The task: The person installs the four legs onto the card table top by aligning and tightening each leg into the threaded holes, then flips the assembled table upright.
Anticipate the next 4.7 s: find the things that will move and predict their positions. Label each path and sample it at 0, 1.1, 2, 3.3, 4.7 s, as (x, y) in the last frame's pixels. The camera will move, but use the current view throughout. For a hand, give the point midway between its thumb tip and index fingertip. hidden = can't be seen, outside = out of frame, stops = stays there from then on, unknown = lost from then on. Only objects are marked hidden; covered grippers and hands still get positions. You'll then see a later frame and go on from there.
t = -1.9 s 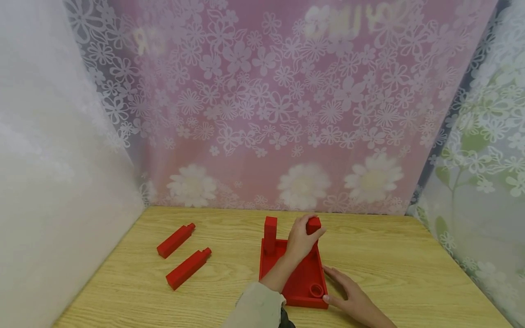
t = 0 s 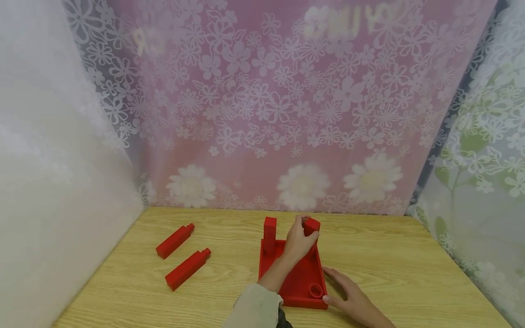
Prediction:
left hand: (320, 223) (322, 223) (321, 221) (322, 224) (243, 232)

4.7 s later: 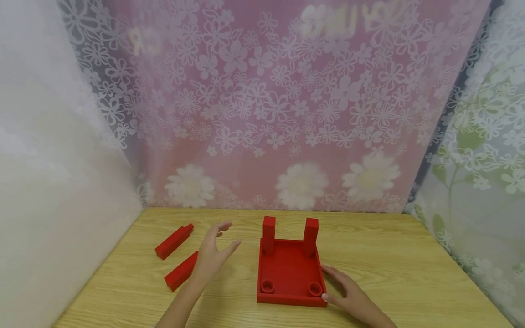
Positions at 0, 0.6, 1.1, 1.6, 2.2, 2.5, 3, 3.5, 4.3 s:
red square table leg: (184, 271) (184, 271) (184, 271) (187, 267) (187, 265) (191, 263) (205, 260) (216, 259) (227, 260)
left hand: (242, 232) (202, 249) (192, 261) (192, 268) (192, 266) (196, 264) (208, 260) (218, 259) (229, 260)

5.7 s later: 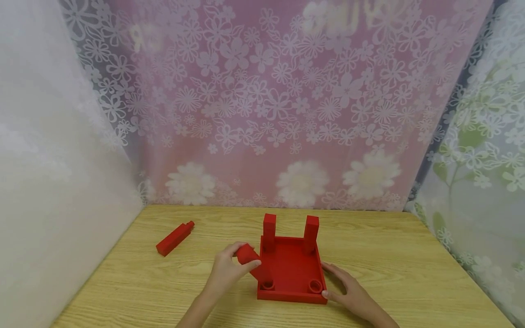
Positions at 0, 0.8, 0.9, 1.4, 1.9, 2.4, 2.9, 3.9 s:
red square table leg: (255, 265) (265, 269) stops
left hand: (261, 252) (278, 255) stops

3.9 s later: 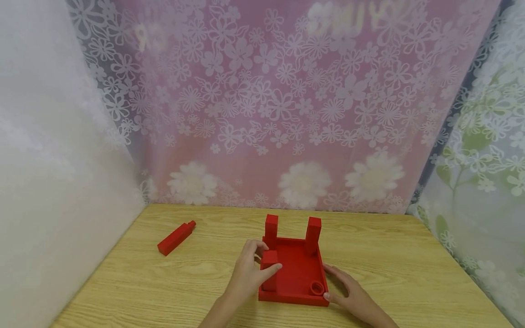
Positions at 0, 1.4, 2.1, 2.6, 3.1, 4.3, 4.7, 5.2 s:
left hand: (281, 256) (282, 257) (280, 255) (281, 257) (280, 258) (268, 245) (230, 231) (187, 222)

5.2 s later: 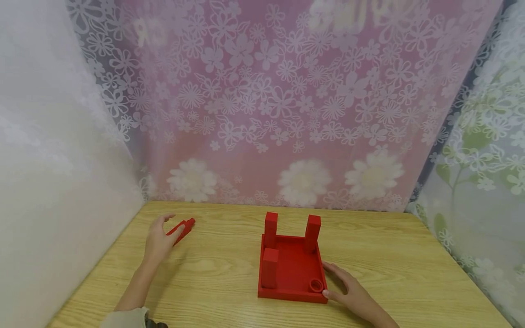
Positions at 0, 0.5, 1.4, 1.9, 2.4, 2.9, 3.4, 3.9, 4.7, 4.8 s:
red square table leg: (177, 233) (176, 235) (178, 232) (190, 229) (205, 226) (223, 225) (242, 229) (258, 230) (276, 242) (279, 244)
left hand: (186, 220) (173, 230) (181, 234) (192, 231) (207, 229) (225, 227) (244, 230) (258, 232) (277, 242) (279, 244)

